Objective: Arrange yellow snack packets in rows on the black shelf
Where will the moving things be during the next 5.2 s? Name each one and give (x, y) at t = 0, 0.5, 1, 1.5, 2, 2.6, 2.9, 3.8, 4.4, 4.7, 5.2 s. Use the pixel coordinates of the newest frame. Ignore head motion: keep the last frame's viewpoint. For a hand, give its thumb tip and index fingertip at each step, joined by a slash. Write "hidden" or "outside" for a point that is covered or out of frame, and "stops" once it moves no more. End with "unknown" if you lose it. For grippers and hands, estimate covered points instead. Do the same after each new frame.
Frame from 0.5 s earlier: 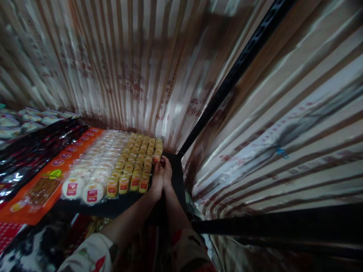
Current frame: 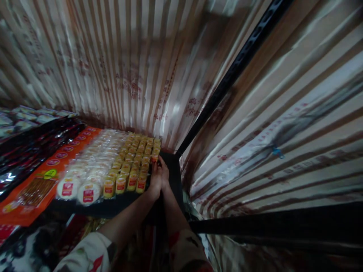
yellow snack packet with red label: hidden hidden hidden hidden hidden (128, 236) (138, 219) (158, 170) (155, 163) stops
left hand: (159, 168)/(158, 162) (161, 206)/(162, 190) (113, 245)/(118, 240) (107, 250)/(114, 238) (111, 253)/(118, 239) (123, 255)/(125, 244) (134, 235)/(134, 226) (160, 185)/(158, 176) (157, 174)/(155, 168) (157, 174)/(157, 168) (153, 175)/(163, 177)

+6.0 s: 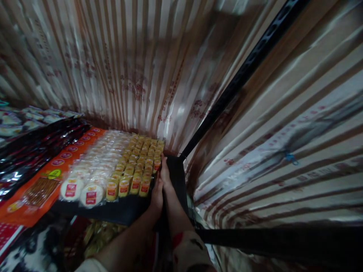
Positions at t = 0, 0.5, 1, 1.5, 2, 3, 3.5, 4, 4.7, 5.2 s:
yellow snack packet with red label: hidden hidden hidden hidden hidden hidden hidden (110, 243) (124, 237) (144, 228)
right hand: (167, 158)/(161, 153) (166, 157)/(161, 152) (174, 164)/(167, 161) (169, 170)/(162, 166) (169, 209)/(160, 207) (126, 232)/(126, 224) (122, 229)/(122, 221) (115, 249)/(116, 235) (127, 247)/(129, 235) (147, 236)/(149, 218)

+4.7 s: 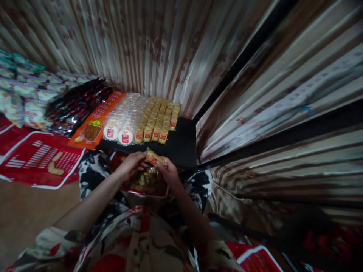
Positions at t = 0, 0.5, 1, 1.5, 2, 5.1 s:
yellow snack packet with red label: (154, 159) (167, 157) (179, 134) (175, 127) stops
left hand: (148, 154)/(148, 158) (169, 154)/(168, 153) (179, 145)/(178, 138) (177, 139)/(175, 134) (176, 138)/(174, 133) unknown
right hand: (157, 163)/(156, 161) (169, 162)/(170, 153) (178, 138)/(179, 134) (176, 130)/(176, 127) (176, 131)/(177, 127) (153, 168)/(150, 168)

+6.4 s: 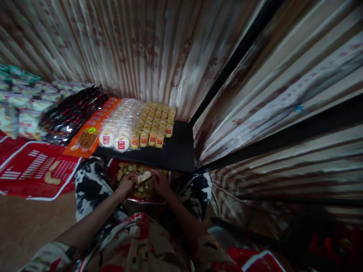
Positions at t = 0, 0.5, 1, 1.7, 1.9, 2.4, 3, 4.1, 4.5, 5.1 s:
yellow snack packet with red label: (143, 177) (145, 177) (153, 167) (168, 150) (173, 144) (171, 136) stops
left hand: (138, 178)/(138, 178) (140, 176)/(142, 174) (144, 164)/(147, 170) (166, 153)/(168, 147) (172, 151)/(172, 143) (174, 149)/(172, 141) (173, 149)/(172, 140) (166, 158)/(170, 152) (147, 181)/(151, 180) unknown
right hand: (155, 178)/(149, 171) (155, 178)/(153, 172) (161, 165)/(159, 162) (171, 157)/(171, 150) (173, 149)/(175, 144) (171, 139)/(172, 136) (172, 142)/(173, 138) (172, 143)/(175, 137) (155, 176)/(152, 174) (159, 178)/(156, 176)

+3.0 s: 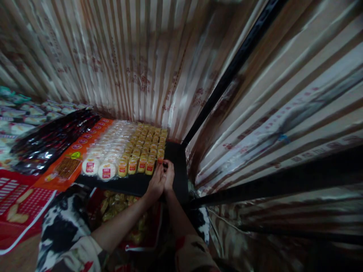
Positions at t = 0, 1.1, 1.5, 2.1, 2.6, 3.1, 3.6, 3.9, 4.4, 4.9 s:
yellow snack packet with red label: hidden hidden hidden hidden (134, 210) (131, 204) (139, 196) (145, 192) (151, 190) (155, 184)
left hand: (163, 176)/(162, 165) (154, 189)/(160, 181) (133, 216)/(138, 215) unknown
right hand: (163, 167)/(163, 162) (162, 169)/(165, 163) (143, 210)/(139, 208) (148, 211)/(145, 208) (141, 216)/(137, 206) (140, 215)/(134, 209) (150, 202)/(147, 192) (151, 202)/(150, 187) (156, 193)/(156, 185) (161, 190)/(164, 177)

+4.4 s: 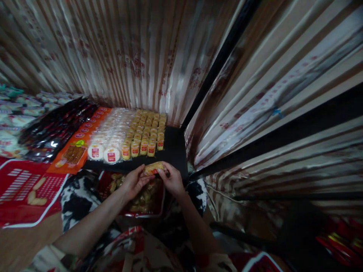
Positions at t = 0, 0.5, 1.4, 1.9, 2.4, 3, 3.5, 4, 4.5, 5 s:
yellow snack packet with red label: (154, 168) (158, 163) (161, 147) stops
left hand: (145, 166)/(150, 167) (157, 167)/(159, 160) (162, 167)/(165, 154) (158, 166)/(162, 152) (158, 165)/(163, 152) (152, 177)/(160, 171) (150, 188)/(155, 184) (154, 183)/(158, 179) (147, 185)/(149, 183) (145, 183)/(146, 181)
right hand: (159, 169)/(158, 164) (164, 167)/(165, 156) (164, 151)/(165, 146) (163, 150)/(165, 146) (163, 150)/(164, 144) (164, 152)/(168, 146) (155, 187)/(153, 182) (155, 185)/(154, 177) (152, 187)/(150, 181) (148, 187)/(147, 184)

